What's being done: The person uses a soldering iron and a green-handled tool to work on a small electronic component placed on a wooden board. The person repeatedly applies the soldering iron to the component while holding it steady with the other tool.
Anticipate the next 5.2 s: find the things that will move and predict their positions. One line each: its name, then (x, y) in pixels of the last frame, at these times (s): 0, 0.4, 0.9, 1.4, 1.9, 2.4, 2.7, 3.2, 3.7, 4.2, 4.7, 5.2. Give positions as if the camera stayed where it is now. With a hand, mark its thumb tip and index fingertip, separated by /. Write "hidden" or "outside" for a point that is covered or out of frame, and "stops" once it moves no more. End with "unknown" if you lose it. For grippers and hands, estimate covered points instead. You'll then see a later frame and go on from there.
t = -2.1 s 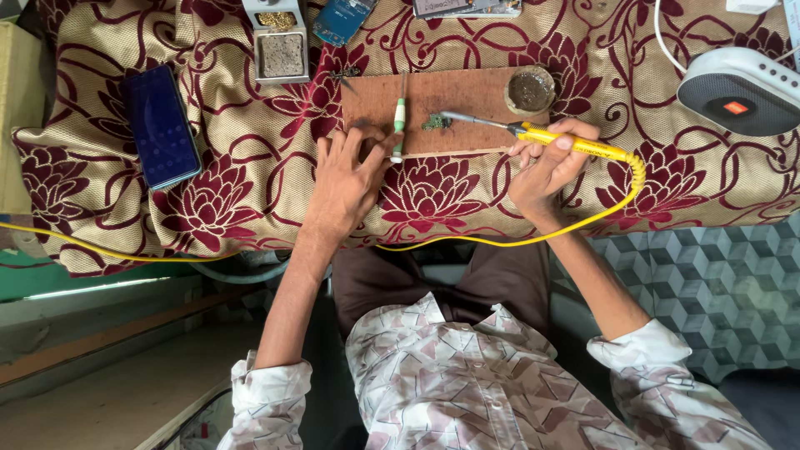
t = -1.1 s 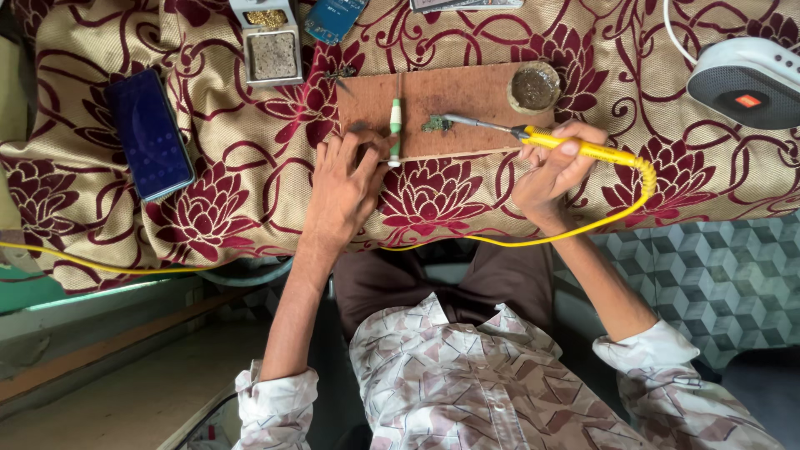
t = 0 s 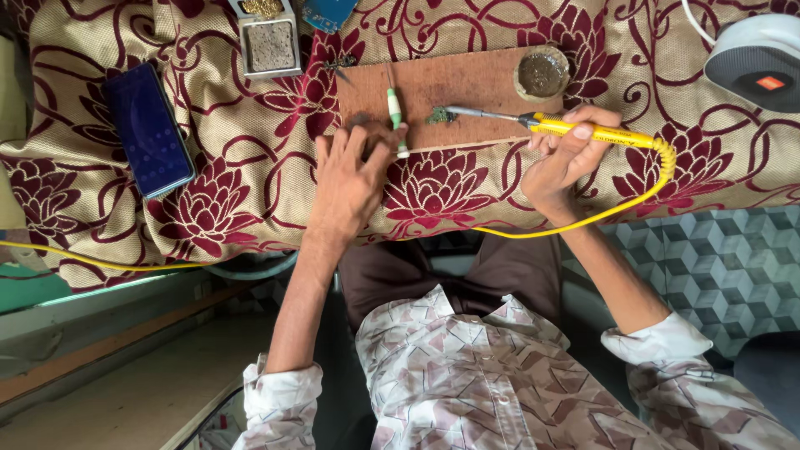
green-handled screwdriver: (395, 110) (389, 127) (400, 111) (404, 103) (391, 109) (392, 104) (402, 99) (396, 105) stops
left hand: (373, 165)/(391, 138) (384, 173)/(403, 156) (381, 111)/(394, 101) (386, 102)/(395, 91) (380, 104)/(389, 94) (374, 106)/(385, 92) (389, 99)/(398, 89) (381, 100)/(392, 89) stops

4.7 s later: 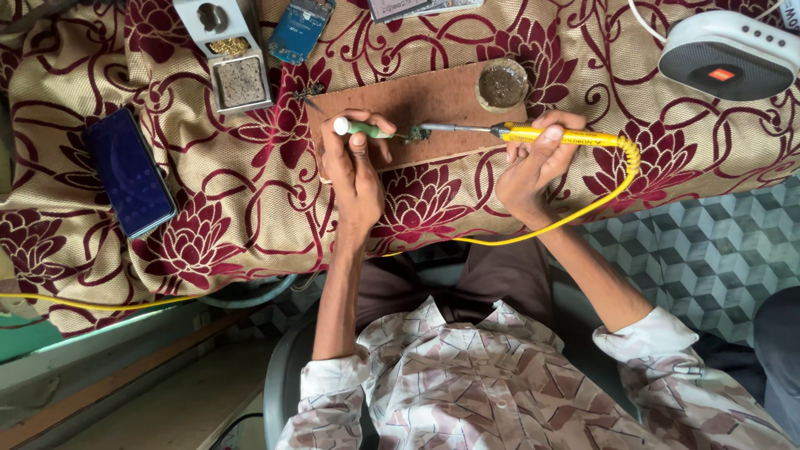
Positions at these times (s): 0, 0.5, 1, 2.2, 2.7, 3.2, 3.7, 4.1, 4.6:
yellow soldering iron: (525, 134) (521, 134) (518, 121) (468, 51) (450, 78) (453, 74) (446, 64) (533, 106) (628, 106)
green-handled screwdriver: (370, 130) (368, 128) (369, 125) (375, 124) (366, 127) (367, 127) (344, 131) (350, 140) (371, 131)
left hand: (358, 129)/(366, 117) (355, 128)/(365, 115) (357, 126)/(365, 112) (361, 124)/(369, 115) (359, 130)/(364, 115) (357, 125)/(363, 122) (332, 128)/(338, 114) (338, 138)/(353, 115) (358, 130)/(366, 117)
right hand: (558, 130)/(542, 127) (552, 129)/(537, 127) (539, 102)/(530, 112) (448, 44)/(467, 64) (425, 68)/(447, 74) (424, 66)/(449, 72) (420, 68)/(438, 54) (549, 76)/(545, 92) (676, 89)/(648, 100)

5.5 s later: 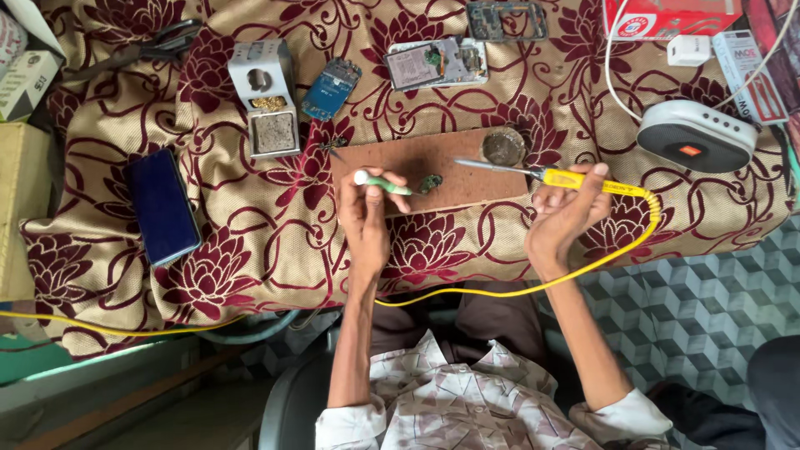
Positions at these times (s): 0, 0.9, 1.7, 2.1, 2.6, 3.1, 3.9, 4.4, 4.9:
yellow soldering iron: (562, 179) (533, 200) (528, 198) (524, 200) (529, 200) (527, 200) (522, 203) stops
right hand: (605, 172)/(573, 176) (554, 201)/(537, 192) (544, 197)/(532, 191) (540, 200)/(529, 193) (546, 194)/(533, 195) (543, 193)/(531, 195) (538, 195)/(527, 196) stops

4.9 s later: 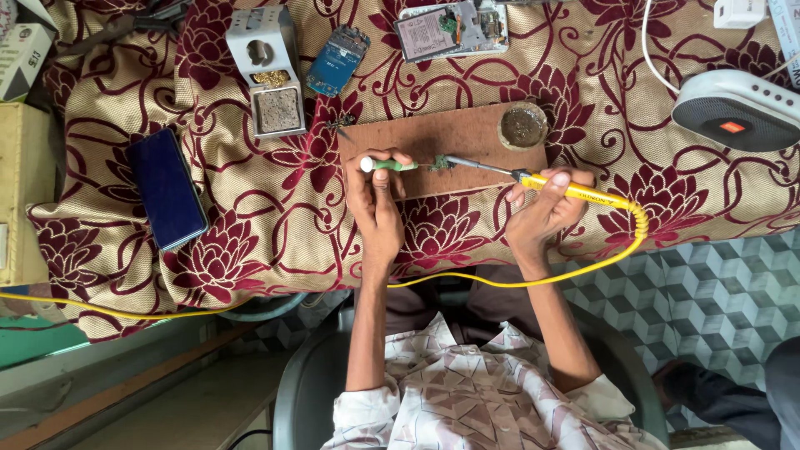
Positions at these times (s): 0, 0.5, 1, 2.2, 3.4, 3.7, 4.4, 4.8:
yellow soldering iron: (545, 184) (561, 183) (560, 183) (541, 189) (538, 192) stops
right hand: (563, 173)/(549, 178) (590, 179)/(569, 180) (587, 178)/(563, 177) (560, 187)/(544, 182) stops

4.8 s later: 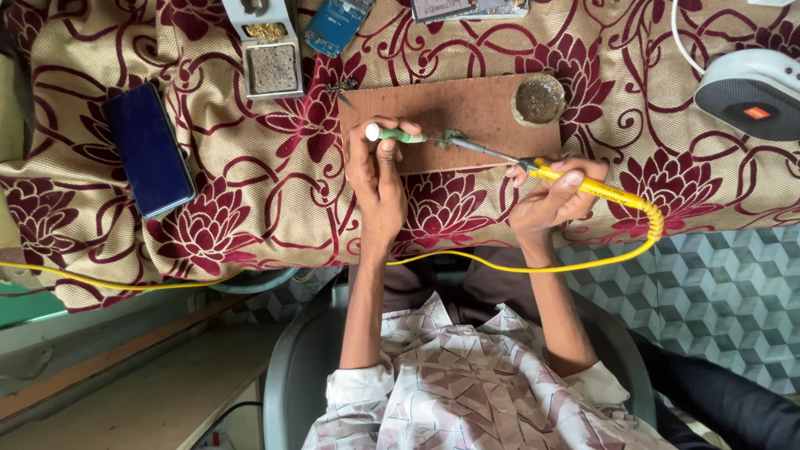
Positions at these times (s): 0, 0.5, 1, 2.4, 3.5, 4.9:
yellow soldering iron: (554, 175) (550, 174) (526, 126) (637, 154) (582, 158) (578, 159)
right hand: (578, 172)/(562, 165) (561, 165)/(553, 163) (502, 114)/(510, 138) (658, 154)/(638, 142) (622, 153)/(591, 152) (618, 156)/(585, 153)

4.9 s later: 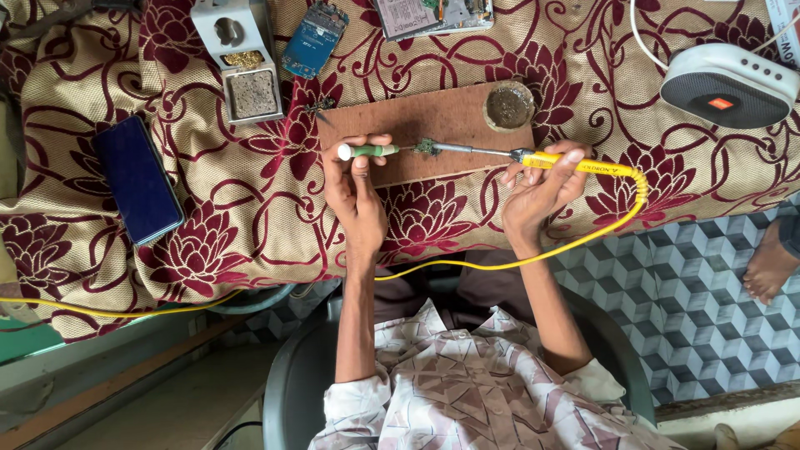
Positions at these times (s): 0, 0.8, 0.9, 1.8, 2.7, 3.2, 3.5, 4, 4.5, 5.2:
yellow soldering iron: (545, 160) (532, 180) (530, 182) (543, 177) (550, 174) (549, 174) (555, 172) (549, 172) (549, 173) (597, 158)
right hand: (581, 154)/(552, 154) (559, 180)/(536, 173) (558, 182)/(538, 174) (577, 176)/(553, 172) (588, 174)/(562, 170) (584, 170)/(561, 170) (598, 170)/(569, 169) (586, 166)/(563, 167) (586, 168)/(559, 170) (619, 171)/(613, 151)

